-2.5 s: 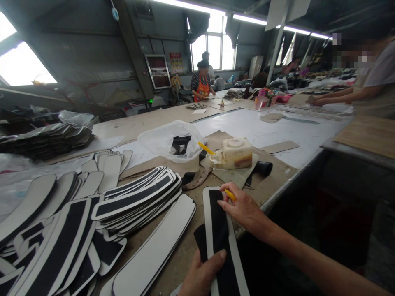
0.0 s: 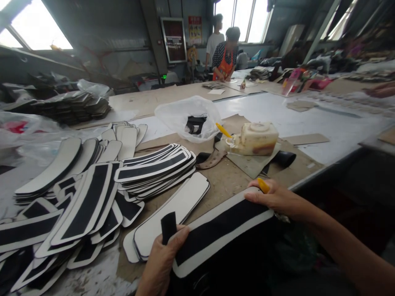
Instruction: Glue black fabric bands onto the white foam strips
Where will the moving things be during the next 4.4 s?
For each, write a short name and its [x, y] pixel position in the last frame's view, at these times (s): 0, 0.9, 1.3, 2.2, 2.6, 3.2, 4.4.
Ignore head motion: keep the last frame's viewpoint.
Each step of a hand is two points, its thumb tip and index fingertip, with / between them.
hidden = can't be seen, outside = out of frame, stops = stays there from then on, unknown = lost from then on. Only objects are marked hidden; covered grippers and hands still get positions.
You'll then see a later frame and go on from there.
white foam strip: [222, 230] [232, 209] [225, 214] [226, 215] [227, 215] [230, 214] [207, 208]
black fabric band: [222, 229] [232, 209] [227, 214] [227, 214] [227, 214] [230, 213] [205, 208]
black fabric band: [169, 228] [197, 220] [199, 218] [200, 219] [201, 219] [197, 217] [149, 244]
yellow-handled glue brush: [265, 188] [254, 167] [259, 225] [262, 206] [260, 227] [245, 266] [256, 218]
left hand: [188, 228]/[186, 230] [217, 221]/[212, 226] [218, 219]/[214, 225] [218, 219]/[216, 226] [218, 217]/[217, 223] [201, 211]/[211, 226] [160, 235]/[168, 243]
right hand: [246, 194]/[250, 198] [246, 171]/[252, 176] [244, 216]/[231, 207] [248, 206]/[233, 199] [249, 219]/[231, 209] [226, 270]/[205, 257] [234, 198]/[241, 196]

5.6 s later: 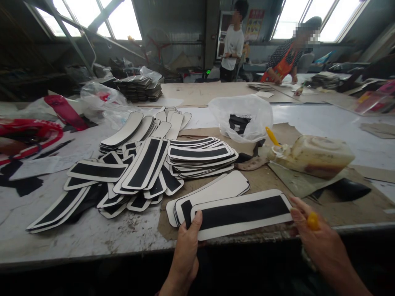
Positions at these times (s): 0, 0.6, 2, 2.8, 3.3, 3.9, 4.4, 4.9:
white foam strip: [242, 215] [244, 225] [172, 168] [183, 182] [242, 219] [257, 223] stops
black fabric band: [242, 214] [244, 223] [172, 168] [182, 181] [242, 218] [257, 222] stops
black fabric band: [187, 213] [196, 217] [110, 195] [126, 204] [174, 222] [229, 242] [232, 241] [232, 243]
yellow-handled glue brush: [313, 230] [260, 245] [245, 165] [236, 174] [271, 171] [282, 180] [295, 225] [292, 221]
left hand: [201, 209]/[200, 208] [212, 214]/[212, 222] [127, 184]/[126, 185] [149, 198]/[146, 197] unknown
right hand: [293, 211]/[287, 207] [240, 236]/[229, 224] [225, 161]/[230, 148] [215, 153]/[226, 162] [258, 173]/[265, 177] [270, 177]/[277, 183] [274, 213]/[274, 216] [273, 211]/[262, 201]

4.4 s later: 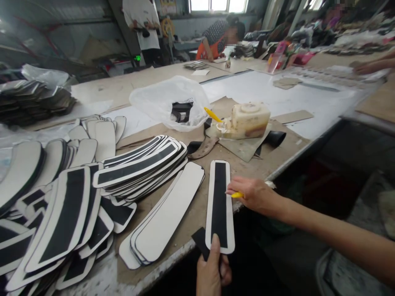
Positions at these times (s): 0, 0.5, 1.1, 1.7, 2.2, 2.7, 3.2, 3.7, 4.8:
black fabric band: [201, 242] [202, 242] [203, 243] [204, 243] [203, 247] [202, 250] stops
yellow-handled glue brush: [246, 192] [245, 187] [247, 182] [263, 260] [257, 253] [254, 247] [255, 250] [262, 240] [256, 248]
left hand: [215, 234]/[225, 262] [218, 234]/[225, 262] [217, 235]/[226, 261] [217, 236]/[226, 255] [213, 241]/[228, 264] [214, 243]/[227, 268] [213, 243]/[228, 269] [210, 241]/[228, 267] [215, 244]/[230, 271]
right hand: [229, 191]/[231, 193] [230, 187]/[220, 182] [230, 181]/[219, 176] [239, 261]/[226, 253] [233, 251]/[228, 248] [233, 247]/[231, 251] [233, 246]/[233, 253] [240, 234]/[233, 241] [237, 245]/[235, 252]

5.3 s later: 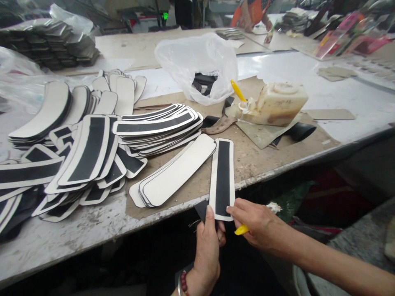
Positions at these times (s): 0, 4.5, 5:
white foam strip: [222, 178] outside outside
black fabric band: [223, 178] outside outside
black fabric band: [202, 210] [150, 205] [153, 204]
yellow-handled glue brush: [254, 221] hidden [201, 188]
white foam strip: [180, 169] [198, 180] [198, 182]
left hand: [210, 207]/[221, 231] [166, 202]/[164, 200] unknown

